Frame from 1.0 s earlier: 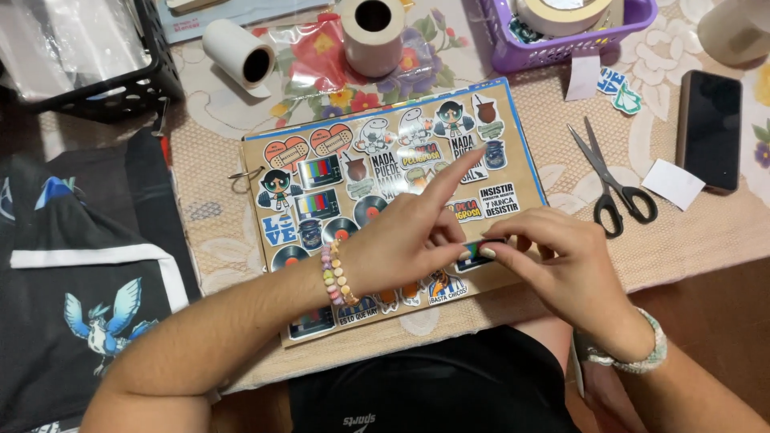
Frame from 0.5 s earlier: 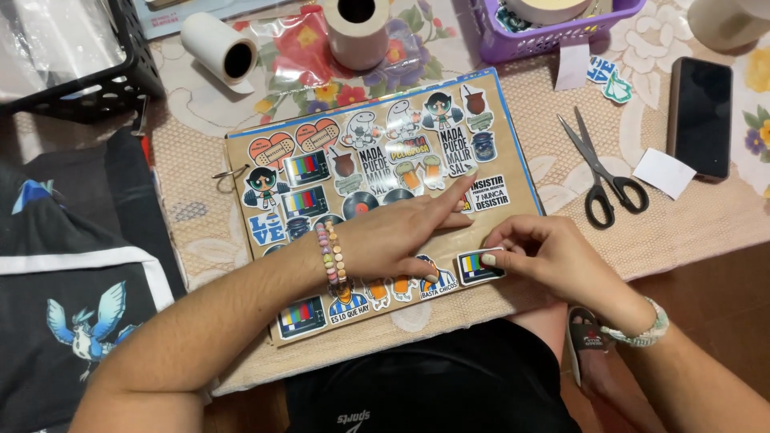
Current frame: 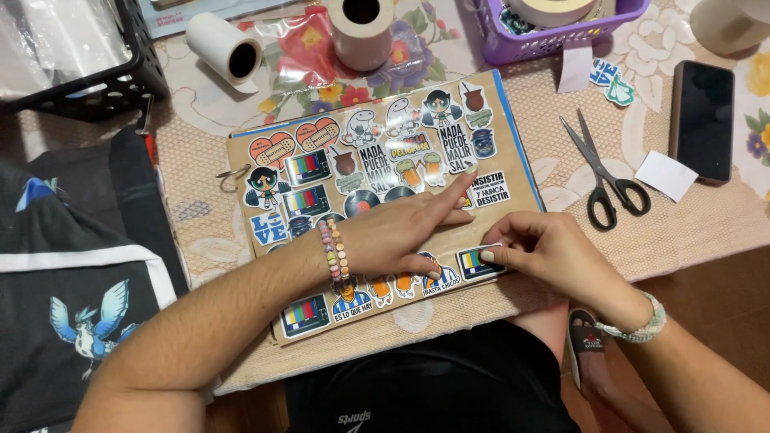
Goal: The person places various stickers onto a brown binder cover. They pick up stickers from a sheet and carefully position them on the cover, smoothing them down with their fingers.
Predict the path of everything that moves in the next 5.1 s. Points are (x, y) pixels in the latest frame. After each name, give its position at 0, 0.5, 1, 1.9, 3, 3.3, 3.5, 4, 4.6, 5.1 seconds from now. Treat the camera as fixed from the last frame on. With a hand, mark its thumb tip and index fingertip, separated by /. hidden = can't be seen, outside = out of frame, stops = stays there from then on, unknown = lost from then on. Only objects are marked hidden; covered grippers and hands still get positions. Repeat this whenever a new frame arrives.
"Insistir y nunca desistir" text sticker: (490, 190) (490, 190) (492, 191) (531, 248) (520, 248) stops
yellow and red "peligrosa" text sticker: (463, 201) (463, 201) (463, 201) (463, 201) (463, 201) (463, 201) (450, 204) (458, 219) (451, 198) (451, 199)
left hand: (445, 284)/(468, 173) (444, 285)/(469, 176) (444, 274)/(471, 173) (446, 280)/(468, 173) (444, 280)/(469, 170) (413, 240)/(405, 83) (416, 254)/(425, 122) (415, 203)/(429, 134) stops
right hand: (483, 256)/(486, 252) (469, 263)/(494, 223) (490, 204)/(486, 171) (529, 244)/(521, 237) (534, 238)/(539, 210) (475, 204)/(469, 185) (458, 215)/(456, 189) (466, 215)/(476, 213) (458, 193)/(461, 189) (449, 195)/(467, 161)

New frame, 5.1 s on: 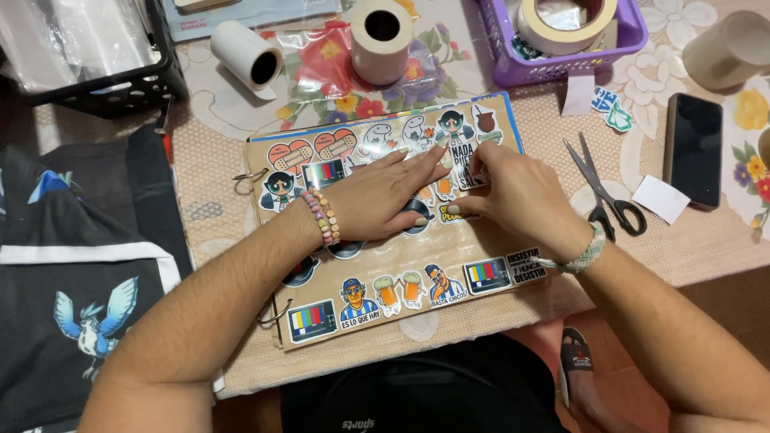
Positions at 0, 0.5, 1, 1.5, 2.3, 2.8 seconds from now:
left hand: (426, 218)/(443, 147) (404, 164)/(460, 121) (401, 192)/(477, 140) (432, 234)/(477, 151) (447, 247)/(488, 151) (453, 249)/(494, 152)
right hand: (458, 208)/(476, 177) (492, 136)/(501, 130) (482, 136)/(461, 121) (482, 166)/(472, 148) (486, 172)/(476, 160) (501, 146)/(492, 128)

